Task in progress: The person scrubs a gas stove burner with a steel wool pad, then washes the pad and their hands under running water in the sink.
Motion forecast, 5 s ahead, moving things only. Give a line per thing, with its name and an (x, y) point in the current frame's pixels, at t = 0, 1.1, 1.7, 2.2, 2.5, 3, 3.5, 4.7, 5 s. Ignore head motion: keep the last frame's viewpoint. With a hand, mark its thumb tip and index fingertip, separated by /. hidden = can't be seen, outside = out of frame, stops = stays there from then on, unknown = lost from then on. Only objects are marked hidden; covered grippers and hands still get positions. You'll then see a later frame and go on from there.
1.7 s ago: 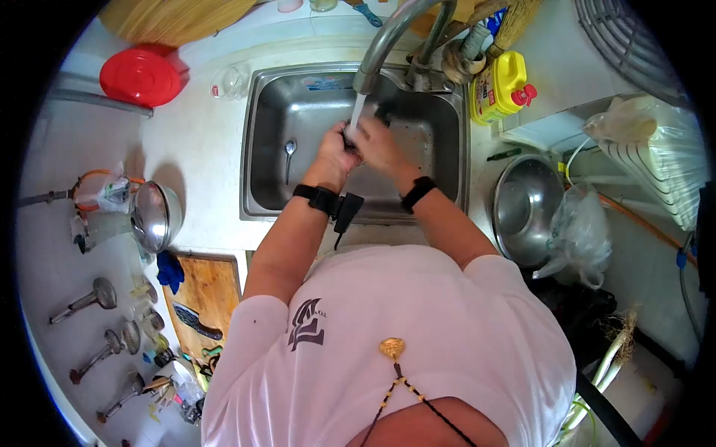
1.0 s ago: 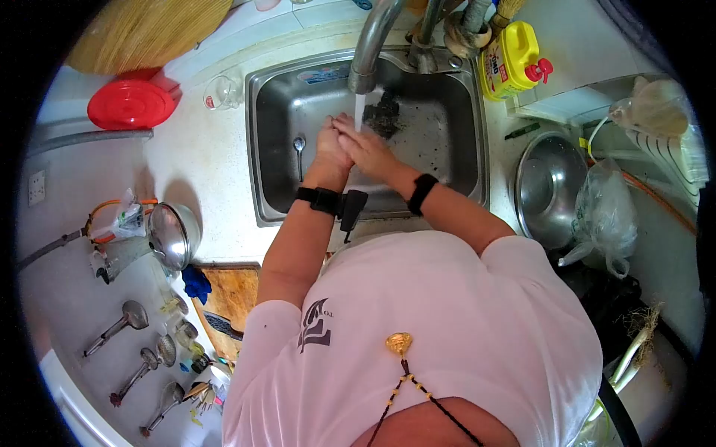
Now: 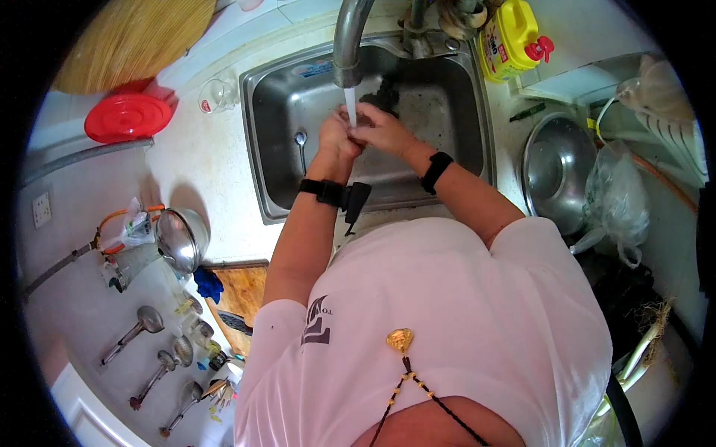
gray steel wool pad: (354, 132) (368, 118) (365, 123) (360, 138) (352, 151) hidden hidden (370, 127) (361, 126)
left hand: (341, 107)/(352, 106) (342, 110)/(354, 110) (327, 113)/(333, 121) (336, 131)/(340, 131) (335, 131)/(345, 129) (342, 122)/(357, 120) (333, 117)/(357, 112) (336, 111)/(343, 120) (333, 106)/(360, 99)
right hand: (348, 132)/(343, 113) (373, 106)/(373, 110) (392, 99)/(384, 102) (365, 120)/(362, 118) (359, 130)/(359, 129) (344, 142)/(347, 135) (346, 141)/(343, 122) (383, 133)/(386, 116) (389, 128)/(392, 117)

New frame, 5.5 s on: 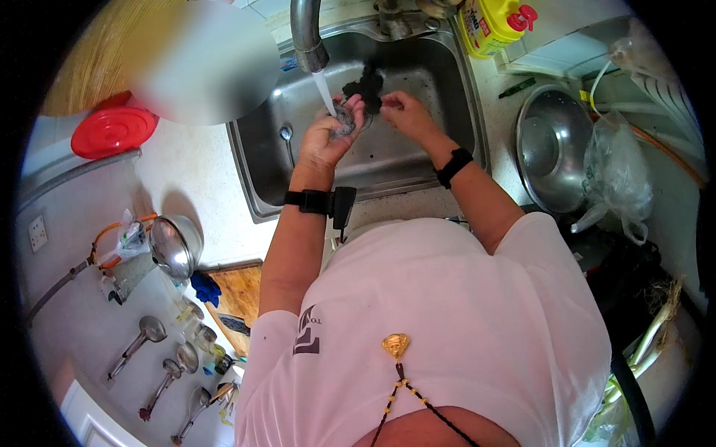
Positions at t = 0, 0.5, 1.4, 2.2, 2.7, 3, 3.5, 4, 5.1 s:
gray steel wool pad: (342, 121) (340, 124) (498, 63) (514, 42) (451, 61) (411, 78) (349, 112) (360, 151) (333, 174)
left hand: (340, 118)/(339, 97) (331, 108)/(334, 121) (495, 67)/(495, 58) (515, 43)/(516, 33) (467, 90)/(471, 75) (346, 104)/(378, 97) (337, 124)/(359, 114) (344, 128)/(356, 132) (282, 189)/(316, 165)
right hand: (380, 109)/(382, 101) (398, 94)/(400, 83) (530, 10)/(529, 3) (522, 11)/(518, 8) (472, 62)/(470, 52) (360, 132)/(359, 106) (343, 126)/(347, 98) (389, 46)/(393, 49) (309, 165)/(318, 172)

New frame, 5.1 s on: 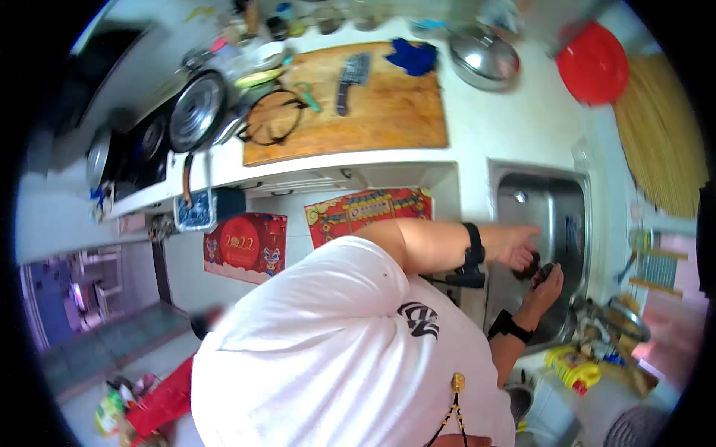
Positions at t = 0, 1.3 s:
gray steel wool pad: (537, 272) (146, 208)
left hand: (539, 228)/(531, 248) (146, 204)/(149, 198)
right hand: (557, 264)/(547, 265) (135, 215)/(141, 211)

